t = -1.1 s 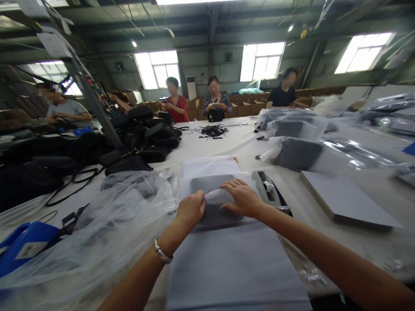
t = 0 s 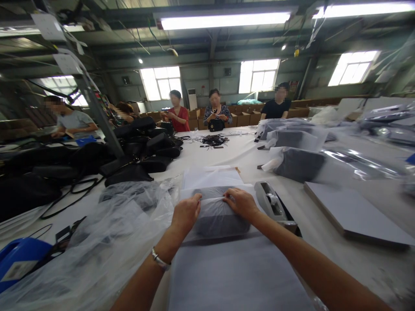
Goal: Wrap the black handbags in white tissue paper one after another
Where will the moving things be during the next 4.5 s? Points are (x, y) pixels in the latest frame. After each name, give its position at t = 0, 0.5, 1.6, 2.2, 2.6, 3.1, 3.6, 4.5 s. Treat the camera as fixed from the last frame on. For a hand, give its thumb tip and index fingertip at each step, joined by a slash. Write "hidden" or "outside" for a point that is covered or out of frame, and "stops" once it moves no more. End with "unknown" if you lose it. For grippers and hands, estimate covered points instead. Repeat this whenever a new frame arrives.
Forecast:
piece of clear tape: hidden hidden (288, 222) (304, 235) (260, 207) (230, 194) stops
piece of clear tape: hidden hidden hidden hidden hidden hidden (275, 202) (291, 236)
left hand: (199, 202)/(201, 197) (222, 220)/(225, 208) (220, 220)/(219, 202) stops
right hand: (224, 198)/(226, 198) (224, 195)/(225, 195) (297, 226)/(293, 224) (310, 233)/(306, 234) (262, 205)/(259, 205) (230, 195)/(234, 189) (278, 203)/(279, 204) (292, 233)/(291, 239)

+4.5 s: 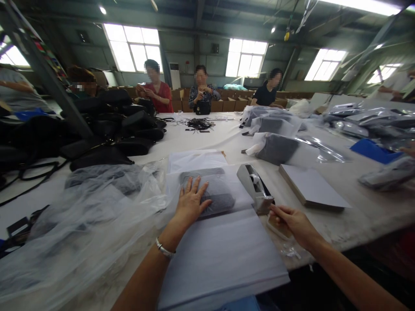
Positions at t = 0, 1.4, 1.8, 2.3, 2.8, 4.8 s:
black handbag: (206, 192) (178, 189) (157, 185) (199, 172) (207, 172) (293, 90)
white tissue paper sheet: (207, 191) (176, 187) (162, 182) (201, 174) (209, 171) (297, 84)
piece of clear tape: (269, 207) (190, 179) hidden hidden hidden hidden
left hand: (208, 200)/(207, 183) (189, 188)/(184, 172) (189, 187)/(189, 175) (209, 182)/(203, 170) (189, 172)/(185, 161) unknown
right hand: (270, 205)/(268, 210) (193, 181)/(199, 178) (195, 174)/(204, 171) (216, 211)/(210, 189) (220, 191)/(210, 173) (261, 151)/(263, 155)

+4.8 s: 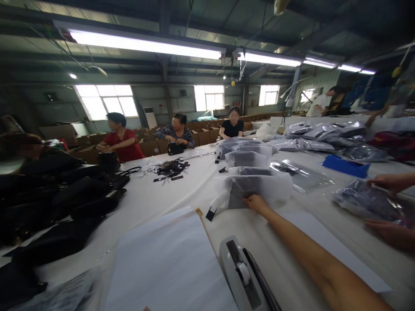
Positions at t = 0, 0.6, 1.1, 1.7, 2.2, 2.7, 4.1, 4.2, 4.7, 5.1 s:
black handbag: (250, 192) (245, 183) stops
white tissue paper sheet: (252, 188) (246, 180) stops

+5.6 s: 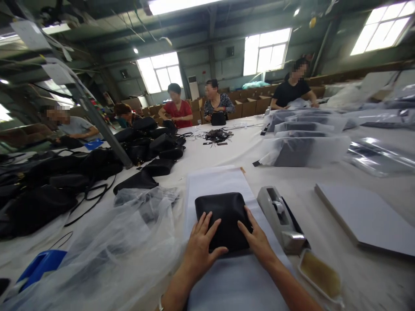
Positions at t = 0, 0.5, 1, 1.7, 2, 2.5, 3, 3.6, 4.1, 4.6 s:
white tissue paper sheet: (226, 242) (226, 242) (226, 242) (226, 242) (226, 242) (220, 211) (222, 223) (220, 219) (216, 195) (219, 210)
right hand: (239, 221)/(245, 206) (283, 248)/(275, 238) (311, 289)/(309, 272) (246, 195)/(248, 196) (227, 178)/(229, 172) (227, 173)/(225, 173) (235, 194)/(231, 192) (219, 184)/(219, 184) (212, 163)/(210, 160) (242, 219)/(225, 208)

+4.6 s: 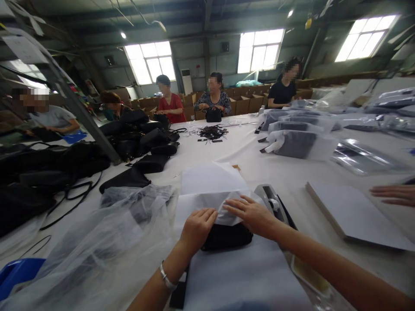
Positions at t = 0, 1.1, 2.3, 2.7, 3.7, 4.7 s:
black handbag: (224, 223) (222, 221) (224, 233) (226, 230) (226, 240) (225, 233)
white tissue paper sheet: (217, 209) (225, 211) (226, 226) (228, 224) (231, 262) (226, 232)
left hand: (213, 218)/(218, 213) (205, 225)/(212, 218) (214, 253)/(221, 245) (233, 244)/(233, 226) (229, 260)/(228, 241) (218, 243)/(218, 246)
right hand: (240, 218)/(223, 207) (246, 230)/(247, 220) (235, 248)/(229, 224) (234, 259)/(227, 232) (266, 306)/(265, 304) (241, 235)/(239, 233)

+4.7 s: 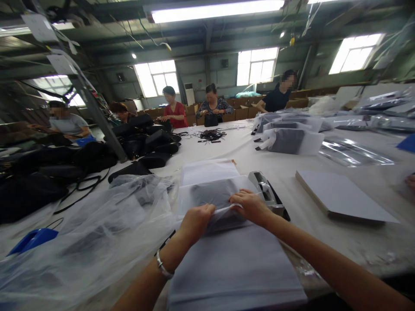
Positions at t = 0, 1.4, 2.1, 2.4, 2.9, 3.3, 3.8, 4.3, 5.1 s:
piece of clear tape: hidden hidden (271, 198) (277, 206) (281, 219) (287, 221) (291, 216) (268, 197) (225, 182)
left hand: (211, 212)/(211, 215) (216, 213)/(223, 204) stops
right hand: (231, 206)/(230, 205) (255, 184)/(253, 180) (278, 201)/(277, 201) (286, 212)/(284, 207) (285, 221)/(284, 219) (290, 220)/(290, 224) (296, 218)/(295, 220) (275, 200)/(271, 199) (229, 179)/(231, 175)

